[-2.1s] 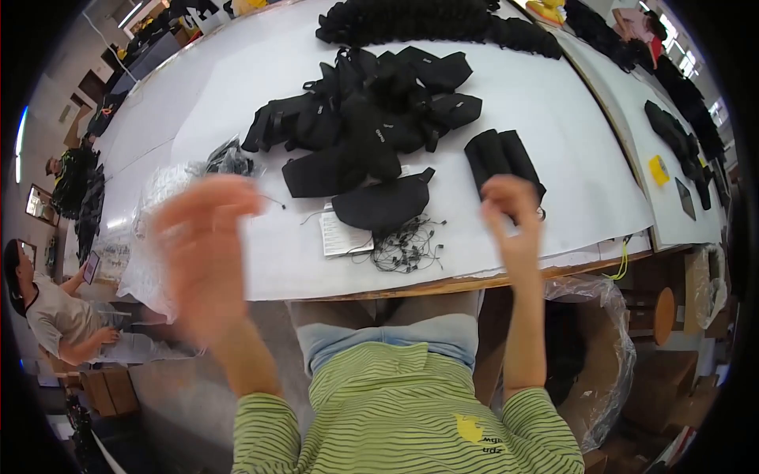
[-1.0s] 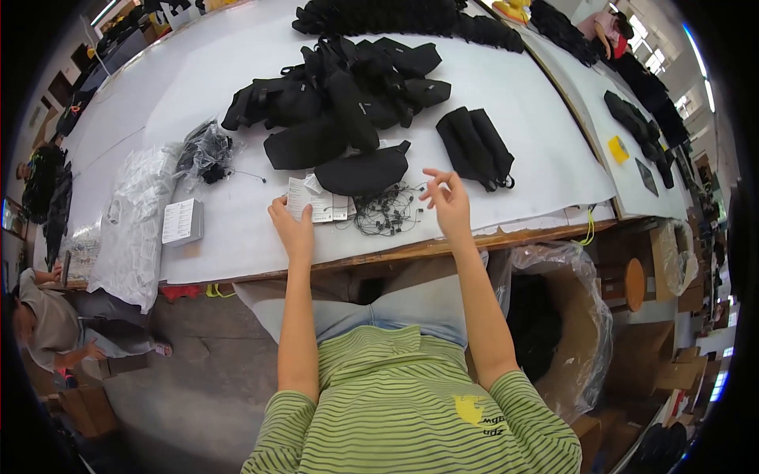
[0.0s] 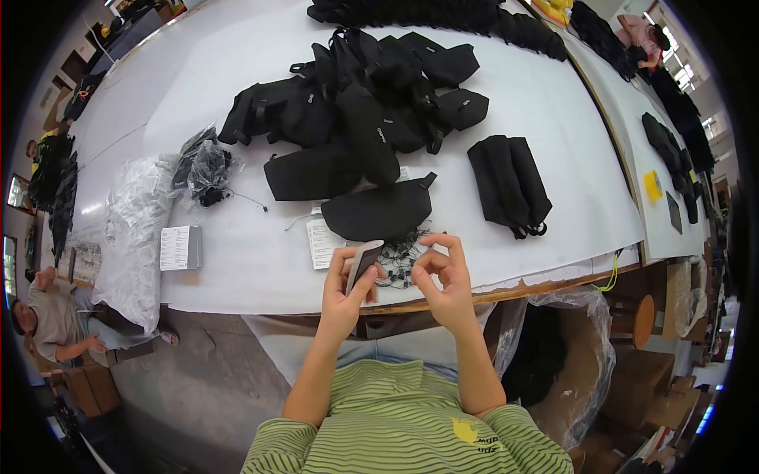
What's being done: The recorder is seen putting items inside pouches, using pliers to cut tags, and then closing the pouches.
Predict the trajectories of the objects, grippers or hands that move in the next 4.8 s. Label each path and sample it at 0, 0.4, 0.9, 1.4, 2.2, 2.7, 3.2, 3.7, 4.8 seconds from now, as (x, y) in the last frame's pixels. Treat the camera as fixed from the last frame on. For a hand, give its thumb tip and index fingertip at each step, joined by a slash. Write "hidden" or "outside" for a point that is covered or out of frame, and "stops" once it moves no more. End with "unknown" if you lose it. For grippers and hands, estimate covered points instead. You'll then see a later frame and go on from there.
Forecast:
black zippered pouch: (377, 211) (377, 211) (377, 211) (377, 211) (373, 264) (361, 265) (361, 266) stops
black and white hang tag: (363, 265) (387, 284) (392, 314) (419, 292) (428, 283) (421, 294) (411, 306) (407, 306) (414, 346)
black tag string with lock: (414, 248) (412, 259) (407, 286) (439, 267) (411, 304) (389, 311) (408, 326) (391, 327) (400, 325)
left hand: (376, 271)/(368, 257) (390, 286)/(386, 281) (379, 285)/(398, 286) (436, 259)/(430, 256) (402, 317)/(394, 314) (375, 315)/(374, 311) (392, 329)/(389, 325) (381, 326)/(381, 327) (396, 330)/(393, 329)
right hand: (416, 268)/(424, 241) (412, 275)/(419, 249) (414, 288)/(417, 284) (437, 278)/(434, 277) (423, 306)/(426, 301) (400, 323)/(400, 315) (429, 329)/(438, 312) (392, 342)/(390, 326) (404, 321)/(410, 325)

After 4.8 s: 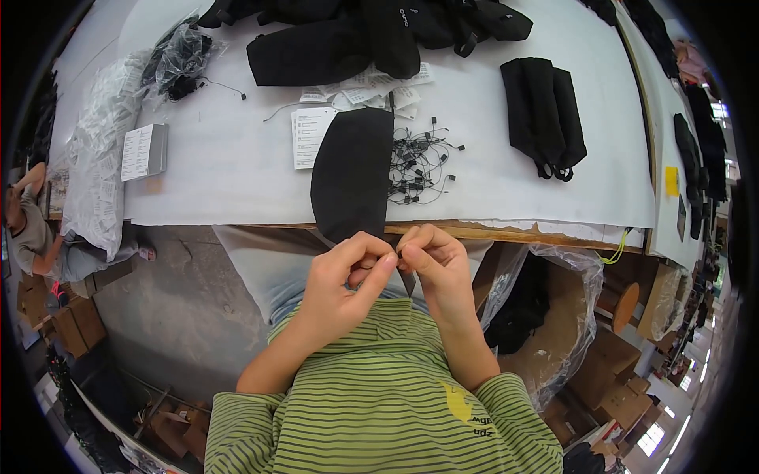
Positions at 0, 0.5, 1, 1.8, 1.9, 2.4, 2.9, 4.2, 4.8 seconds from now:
black zippered pouch: (352, 175) (352, 175) (354, 172) (367, 179) (355, 185) (342, 197) (341, 180) (356, 266) (373, 264)
black and white hang tag: (408, 280) (410, 280) (401, 280) (454, 222) (461, 209) (439, 240) (499, 258) (490, 187) (388, 249)
black tag string with lock: (397, 254) (399, 253) (403, 252) (488, 238) (495, 238) (482, 234) (470, 231) hidden hidden
left hand: (391, 260)/(387, 258) (389, 260)/(384, 259) (398, 256)/(386, 229) (346, 179)/(360, 167) (342, 198)/(349, 187) (329, 216)/(336, 204) (322, 201)/(328, 183) (351, 282)/(346, 272) (358, 288)/(360, 272)
right hand: (404, 250)/(410, 255) (406, 249)/(410, 251) (406, 257)/(411, 261) (520, 244)/(510, 253) (527, 239)/(518, 248) (415, 272)/(439, 210) (468, 279)/(493, 204) (507, 182)/(481, 192) (407, 260)/(423, 260)

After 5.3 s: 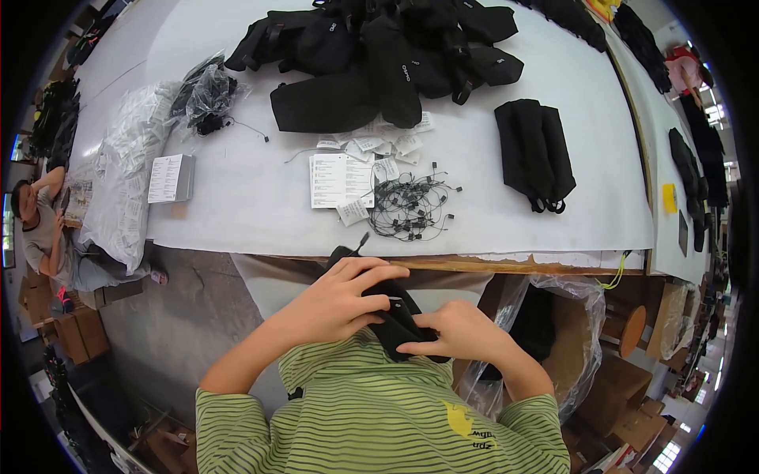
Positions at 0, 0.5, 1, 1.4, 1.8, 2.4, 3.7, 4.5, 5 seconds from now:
black zippered pouch: (389, 308) (380, 228) (371, 241) (378, 233) (381, 230) (387, 233) (394, 250) (333, 209) (391, 238)
left hand: (385, 314)/(386, 305) (384, 246)/(381, 237) (353, 204)/(340, 191) (384, 239)/(379, 232) (386, 259)/(389, 238) (382, 254)/(400, 241) (400, 260)/(394, 233) (319, 207)/(331, 198) (331, 230)/(296, 179)
right hand: (406, 352)/(413, 331) (423, 251)/(413, 232) (422, 264)/(408, 250) (416, 250)/(409, 235) (425, 257)/(428, 242) (431, 254)/(442, 232) (443, 196)/(452, 186) (398, 289)/(378, 262) (443, 242)/(450, 199)

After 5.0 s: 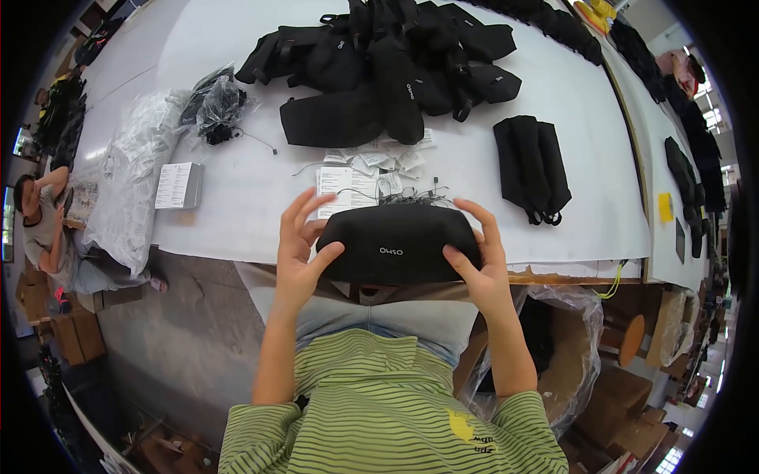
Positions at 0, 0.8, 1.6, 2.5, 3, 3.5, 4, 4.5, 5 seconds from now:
black zippered pouch: (397, 245) (589, 154) (571, 169) stops
black and white hang tag: (336, 190) (336, 190) (336, 190) (336, 190) (330, 191) (331, 185) (385, 228) (387, 240) (390, 244)
black tag string with lock: hidden hidden hidden (444, 201) (458, 222) (455, 206) (422, 226) (410, 233) (411, 230)
left hand: (339, 239)/(307, 189) (293, 210)/(312, 206) (395, 242)/(390, 237) (389, 212)/(382, 196) (330, 199)/(309, 177) (314, 190)/(302, 185) (401, 238)/(388, 221) (397, 241)/(389, 235) (397, 243)/(385, 246)
right hand: (445, 251)/(451, 211) (591, 188)/(599, 181) (457, 240)/(456, 231) (463, 202)/(460, 203) (464, 231)/(468, 222) (451, 221)/(455, 223) (421, 229)/(423, 232) (413, 239)/(419, 236) (411, 241)/(418, 234)

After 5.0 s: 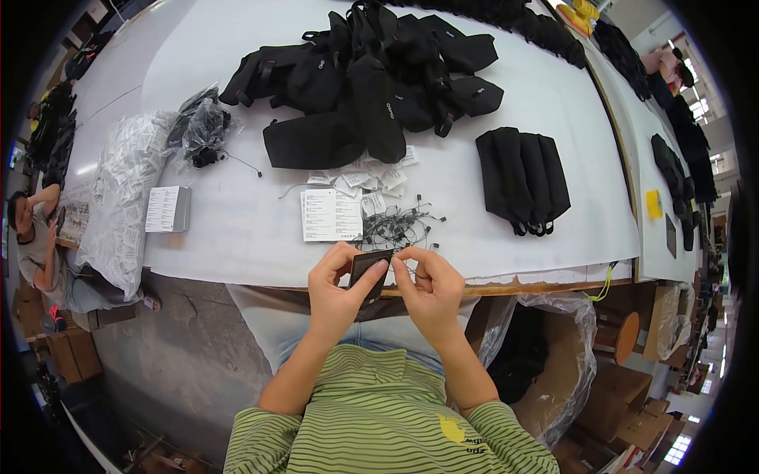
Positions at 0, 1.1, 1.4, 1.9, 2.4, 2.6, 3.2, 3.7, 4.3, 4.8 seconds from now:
black zippered pouch: (377, 111) (377, 111) (377, 111) (377, 111) (421, 148) (406, 194) (396, 204) (387, 211) (384, 209) (381, 208)
black and white hang tag: (371, 273) (387, 293) (394, 289) (415, 253) (420, 278) (435, 281) hidden hidden (388, 277) (381, 278)
black tag string with lock: (395, 252) (400, 263) (407, 258) (421, 253) (430, 269) (438, 268) (408, 259) (399, 259) (378, 259) (376, 257)
left hand: (381, 265)/(370, 268) (383, 256)/(392, 259) (399, 258)/(397, 260) (396, 194)/(380, 176) (393, 153)/(399, 130) (369, 211)/(395, 211) (396, 268)/(390, 261) (364, 251)/(363, 250) (369, 259)/(370, 256) (372, 262)/(371, 260)
right hand: (395, 262)/(402, 256) (404, 269)/(409, 263) (409, 265)/(413, 262) (422, 256)/(416, 255) (430, 275)/(426, 272) (442, 279)/(439, 276) (414, 267)/(416, 261) (422, 263)/(426, 257) (387, 269)/(389, 257) (373, 258)/(376, 254)

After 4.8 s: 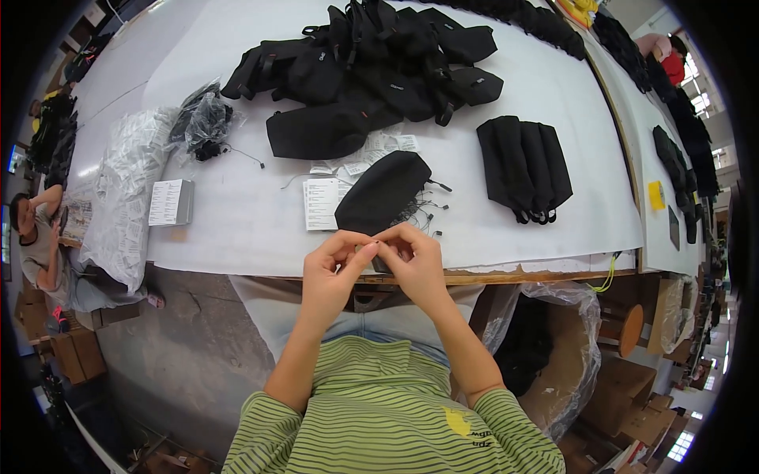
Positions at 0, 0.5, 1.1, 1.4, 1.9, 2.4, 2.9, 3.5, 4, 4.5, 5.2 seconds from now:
black zippered pouch: (382, 194) (382, 194) (389, 193) (390, 200) (389, 195) (379, 199) (391, 217) (383, 228) (379, 231) (372, 230) (360, 221)
black and white hang tag: (382, 263) (392, 261) (404, 269) (415, 255) (423, 296) (437, 300) (454, 303) (420, 315) (419, 312) (413, 308) hidden
black tag string with lock: (377, 243) (386, 240) (393, 251) (404, 242) hidden hidden hidden hidden hidden hidden hidden
left hand: (373, 247)/(372, 246) (379, 248)/(375, 249) (389, 233)/(374, 222) (372, 193)/(361, 188) (364, 209)/(365, 210) (380, 222)/(336, 181) (364, 242)/(374, 239) (361, 255)/(377, 242) (364, 256)/(374, 247) (357, 260)/(366, 244) (336, 248)/(342, 230)
right hand: (375, 245)/(377, 241) (392, 236)/(390, 237) (402, 250)/(401, 250) (425, 232)/(418, 232) (422, 216)/(418, 198) (427, 232)/(425, 223) (435, 232)/(441, 229) (413, 247)/(418, 244) (407, 244)/(411, 241) (403, 245)/(406, 241) (415, 278)/(419, 237)

